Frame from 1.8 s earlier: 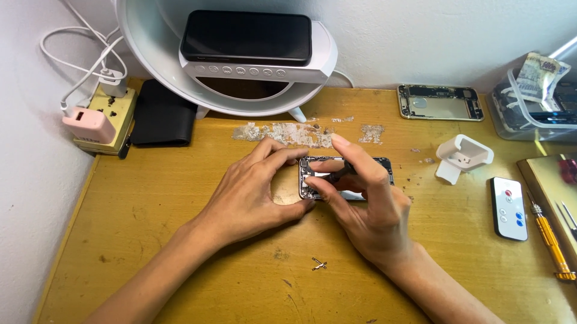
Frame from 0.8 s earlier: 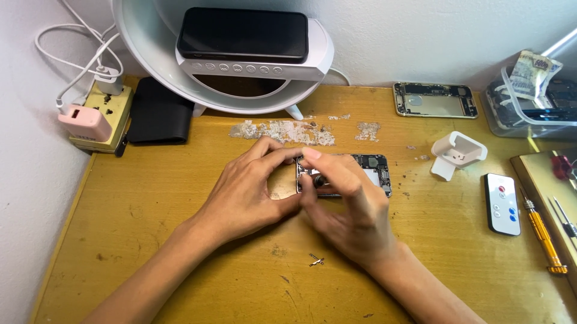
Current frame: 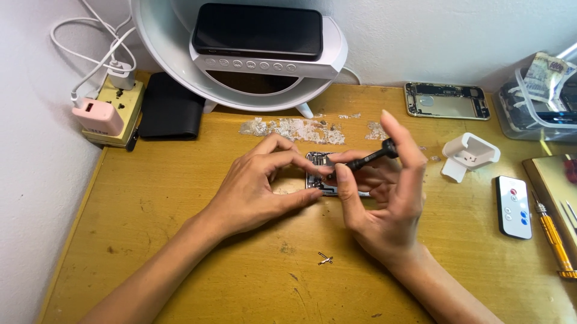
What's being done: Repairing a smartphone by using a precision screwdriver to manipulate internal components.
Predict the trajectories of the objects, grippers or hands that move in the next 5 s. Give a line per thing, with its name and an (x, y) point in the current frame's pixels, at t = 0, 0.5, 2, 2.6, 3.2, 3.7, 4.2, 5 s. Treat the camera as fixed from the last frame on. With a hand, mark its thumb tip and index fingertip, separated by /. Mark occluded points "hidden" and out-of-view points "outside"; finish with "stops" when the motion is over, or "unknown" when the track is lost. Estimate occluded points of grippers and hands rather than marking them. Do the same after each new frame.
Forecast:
black precision screwdriver: (364, 161) (358, 161) (348, 164) (337, 168) (336, 171) (354, 161) (348, 161) (357, 159)
left hand: (319, 196)/(323, 172) (301, 184)/(298, 180) (300, 194)/(295, 184) (297, 162)/(295, 164) (298, 171)/(299, 168) (306, 190)/(307, 175) (306, 193)/(307, 176) (307, 190)/(304, 186)
right hand: (340, 169)/(387, 121) (332, 168)/(369, 126) (322, 171)/(358, 129) (315, 171)/(339, 139) (329, 183)/(339, 145) (328, 167)/(369, 125) (325, 165)/(358, 126) (330, 167)/(374, 122)

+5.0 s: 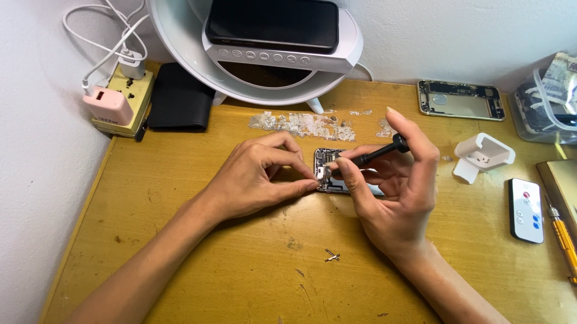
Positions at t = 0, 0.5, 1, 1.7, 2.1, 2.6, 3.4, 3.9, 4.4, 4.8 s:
black precision screwdriver: (371, 156) (359, 160) (342, 173) (347, 169) (349, 166) (366, 161) (350, 166) (354, 167) (367, 161) (353, 164)
left hand: (317, 187)/(314, 182) (310, 185)/(304, 182) (312, 188)/(308, 180) (307, 179)/(307, 176) (307, 183)/(308, 179) (313, 191)/(317, 178) (312, 187)/(318, 178) (312, 187)/(319, 178) (316, 189)/(314, 180) (311, 186)/(303, 182)
right hand: (343, 163)/(391, 119) (333, 166)/(367, 125) (328, 179)/(342, 147) (333, 180)/(354, 142) (329, 172)/(358, 138) (341, 168)/(376, 125) (339, 174)/(359, 135) (331, 176)/(365, 136) (333, 174)/(382, 127) (327, 174)/(362, 133)

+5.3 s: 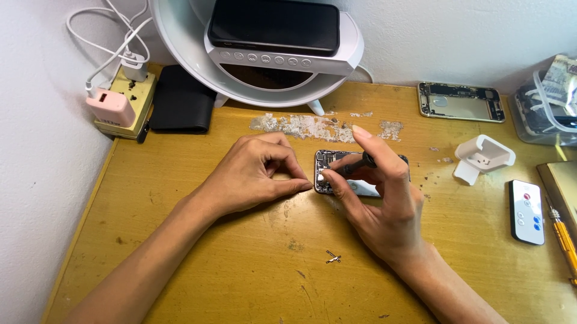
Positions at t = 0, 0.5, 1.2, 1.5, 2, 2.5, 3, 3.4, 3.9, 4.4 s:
black precision screwdriver: (353, 166) (337, 171) (340, 166) (341, 167) (339, 175) (351, 169) (368, 163) (357, 164) (350, 168) (349, 166)
left hand: (312, 185)/(304, 182) (309, 187)/(307, 174) (326, 191)/(325, 142) (328, 193)/(326, 142) (334, 193)/(332, 150) (333, 193)/(330, 152) (319, 192)/(316, 185) (310, 195)/(301, 188) (308, 192)/(302, 185) (312, 194)/(303, 173)
right hand: (327, 176)/(363, 137) (316, 172)/(337, 144) (319, 172)/(345, 136) (319, 174)/(344, 138) (332, 181)/(342, 145) (328, 174)/(361, 138) (335, 172)/(381, 129) (330, 172)/(363, 134) (327, 169)/(357, 140) (331, 173)/(357, 136)

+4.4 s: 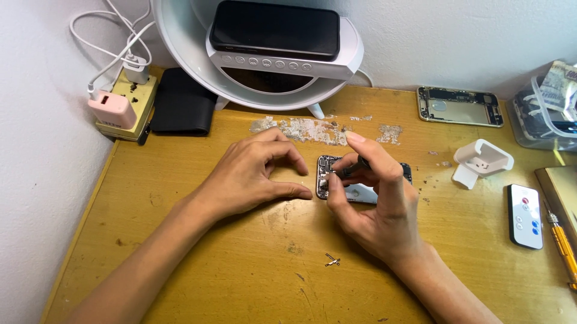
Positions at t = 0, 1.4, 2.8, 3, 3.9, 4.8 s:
black precision screwdriver: (349, 169) (359, 163) (360, 163) (361, 163) (355, 167) (354, 168)
left hand: (311, 196)/(303, 175) (320, 195)/(322, 171) (321, 194)/(322, 173) stops
right hand: (331, 176)/(356, 139) (334, 171)/(368, 131) (338, 170)/(367, 128) (338, 171)/(369, 130) (331, 176)/(362, 137) (333, 184)/(356, 142)

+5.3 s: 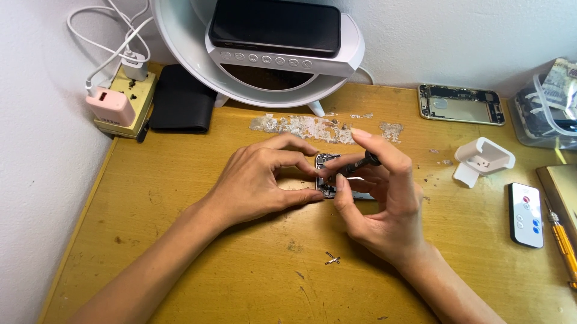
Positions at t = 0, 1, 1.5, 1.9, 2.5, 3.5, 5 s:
black precision screwdriver: (355, 166) (352, 168) (361, 161) (366, 160) (375, 151) stops
left hand: (322, 197)/(317, 179) (324, 198)/(316, 178) (324, 200)/(317, 177) (324, 199)/(317, 177) (302, 186)/(301, 180) (325, 197)/(320, 156) (327, 197)/(320, 158)
right hand: (336, 181)/(357, 137) (347, 192)/(360, 139) (335, 171)/(370, 127) (340, 169)/(375, 126) (350, 158)/(395, 114) (351, 152)/(385, 125) (356, 152)/(391, 135)

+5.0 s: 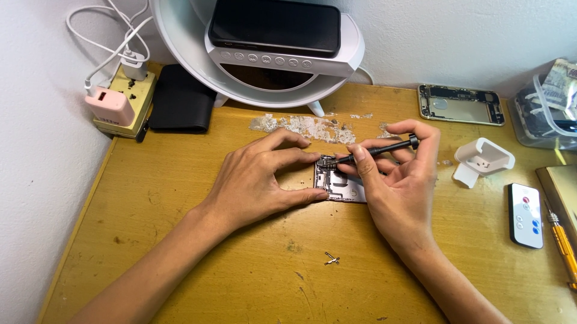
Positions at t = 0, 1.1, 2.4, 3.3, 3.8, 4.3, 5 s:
black precision screwdriver: (378, 150) (379, 150) (380, 150) (377, 151) (371, 150) (331, 143) (339, 134)
left hand: (326, 197)/(319, 158) (311, 169)/(310, 155) (329, 186)/(321, 147) stops
right hand: (355, 152)/(390, 134) (356, 152)/(392, 132) (355, 150)/(394, 129) (350, 149)/(386, 131) (345, 150)/(376, 132) (332, 106)/(331, 110) (320, 123)/(322, 105)

